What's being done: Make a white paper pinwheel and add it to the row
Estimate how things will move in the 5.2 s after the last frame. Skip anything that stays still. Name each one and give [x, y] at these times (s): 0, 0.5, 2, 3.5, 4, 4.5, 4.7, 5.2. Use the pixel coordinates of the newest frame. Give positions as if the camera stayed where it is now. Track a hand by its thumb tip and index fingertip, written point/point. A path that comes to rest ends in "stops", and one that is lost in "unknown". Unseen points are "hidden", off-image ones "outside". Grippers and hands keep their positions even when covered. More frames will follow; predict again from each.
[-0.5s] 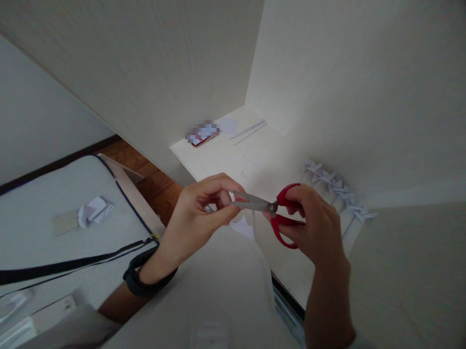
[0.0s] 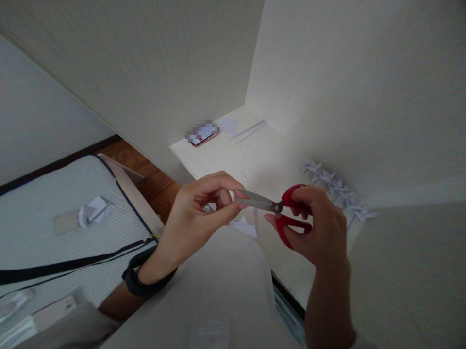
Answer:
red-handled scissors: [278, 207] [274, 210] [275, 209] [277, 209] [275, 207] [288, 203] [302, 200] [277, 187]
left hand: [247, 201]/[246, 202] [237, 208]/[249, 202] [242, 203]/[247, 203] [247, 201]/[248, 202] [248, 200]/[247, 202] [251, 198]/[249, 201] stops
right hand: [268, 213]/[287, 206] [271, 215]/[282, 205] [279, 214]/[284, 205] [283, 213]/[286, 205] [279, 212]/[284, 204] [280, 205]/[294, 201] [278, 205]/[303, 199] [270, 190]/[279, 188]

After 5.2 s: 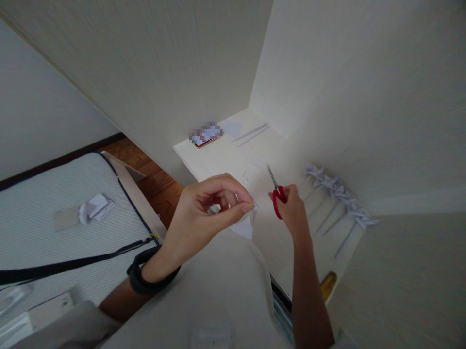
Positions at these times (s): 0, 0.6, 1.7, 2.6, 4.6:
red-handled scissors: [277, 191] [264, 205] [262, 209] hidden hidden
white paper square with diagonal slits: [242, 223] [240, 218] [238, 205] [261, 198] [277, 184]
left hand: [256, 202]/[249, 208] [250, 194]/[246, 198] [231, 172]/[229, 182] [251, 190]/[248, 180] [226, 137]/[222, 131]
right hand: [270, 193]/[280, 191] [264, 206]/[269, 201] [255, 216]/[250, 195] [269, 202]/[268, 201] [280, 185]/[276, 186]

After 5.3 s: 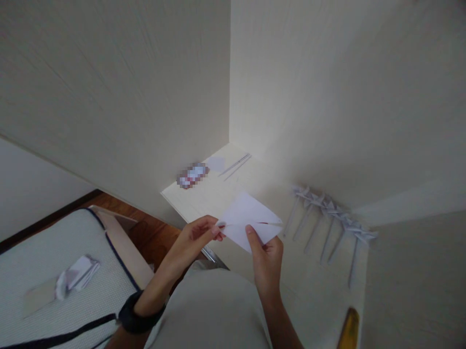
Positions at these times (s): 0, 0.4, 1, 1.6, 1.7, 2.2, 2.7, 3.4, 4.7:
white paper square with diagonal slits: [248, 222] [253, 229] [258, 237] [259, 239] [259, 239] [259, 237] [252, 239] [229, 247] [222, 277]
left hand: [224, 228]/[224, 230] [230, 241]/[225, 245] [227, 245]/[225, 253] [233, 243]/[228, 249] [230, 243]/[226, 249] [224, 239]/[223, 252] [213, 228]/[214, 235] [229, 231]/[224, 230] [226, 251]/[230, 262]
right hand: [248, 226]/[244, 228] [251, 233]/[248, 232] [258, 242]/[258, 234] [257, 244]/[253, 241] [257, 244]/[252, 244] [256, 240]/[253, 241] [251, 242]/[248, 243] [256, 244]/[265, 225] [239, 249]/[232, 252]

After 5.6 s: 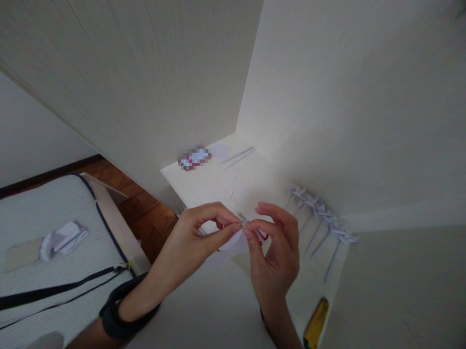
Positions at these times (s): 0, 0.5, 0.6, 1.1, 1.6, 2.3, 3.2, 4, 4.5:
white paper square with diagonal slits: [232, 243] [230, 259] [225, 265] [237, 249] [238, 254] [233, 255] [237, 246] [231, 244] [235, 242]
left hand: [240, 224]/[238, 234] [246, 228]/[243, 240] [246, 228]/[243, 240] [244, 231]/[244, 241] [246, 235]/[245, 246] [241, 233]/[241, 244] [245, 231]/[244, 243] [242, 234]/[245, 238] [237, 235]/[245, 237]
right hand: [250, 225]/[246, 228] [251, 231]/[245, 233] [256, 232]/[244, 231] [253, 232]/[250, 233] [255, 231]/[254, 237] [246, 229]/[247, 236] [253, 230]/[252, 234] [254, 231]/[253, 235] [256, 234]/[250, 238]

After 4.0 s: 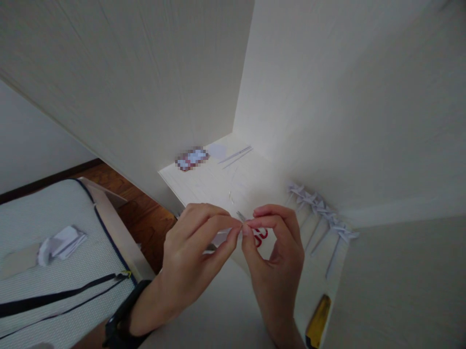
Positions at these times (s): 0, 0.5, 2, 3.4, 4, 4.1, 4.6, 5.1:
red-handled scissors: [252, 227] [252, 227] [252, 227] [251, 224] [257, 207] [262, 199] [272, 217] [273, 227]
white paper square with diagonal slits: [226, 238] [229, 236] [239, 263] [235, 235] [234, 245] [233, 245] [240, 245] [238, 250]
left hand: [237, 227]/[240, 231] [232, 229]/[240, 230] [249, 232]/[249, 242] [219, 208]/[219, 214] [215, 212]/[219, 216] [218, 213]/[225, 219] [228, 219]/[233, 224] [233, 226]/[233, 232]
right hand: [249, 225]/[248, 228] [251, 228]/[244, 231] [247, 228]/[249, 237] [261, 234]/[261, 228] [252, 213]/[252, 214] [251, 211]/[250, 209] [229, 223]/[251, 211] [226, 233]/[251, 217]

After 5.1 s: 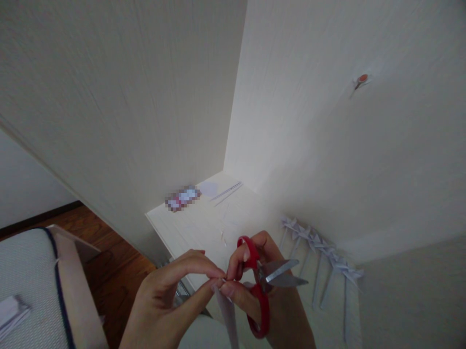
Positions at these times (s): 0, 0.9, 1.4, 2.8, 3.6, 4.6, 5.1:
red-handled scissors: [264, 276] [236, 291] [237, 289] stops
white paper square with diagonal slits: [228, 312] [198, 317] [199, 339] outside [194, 339] stops
left hand: [223, 279]/[223, 287] [211, 277]/[215, 289] [214, 280]/[215, 292] [208, 284]/[210, 300] [201, 285]/[209, 291] stops
right hand: [215, 290]/[241, 266] [217, 309]/[245, 288] [225, 297]/[245, 282] [234, 303]/[249, 289] [243, 297]/[250, 290] [241, 297]/[249, 283] [240, 298]/[249, 289]

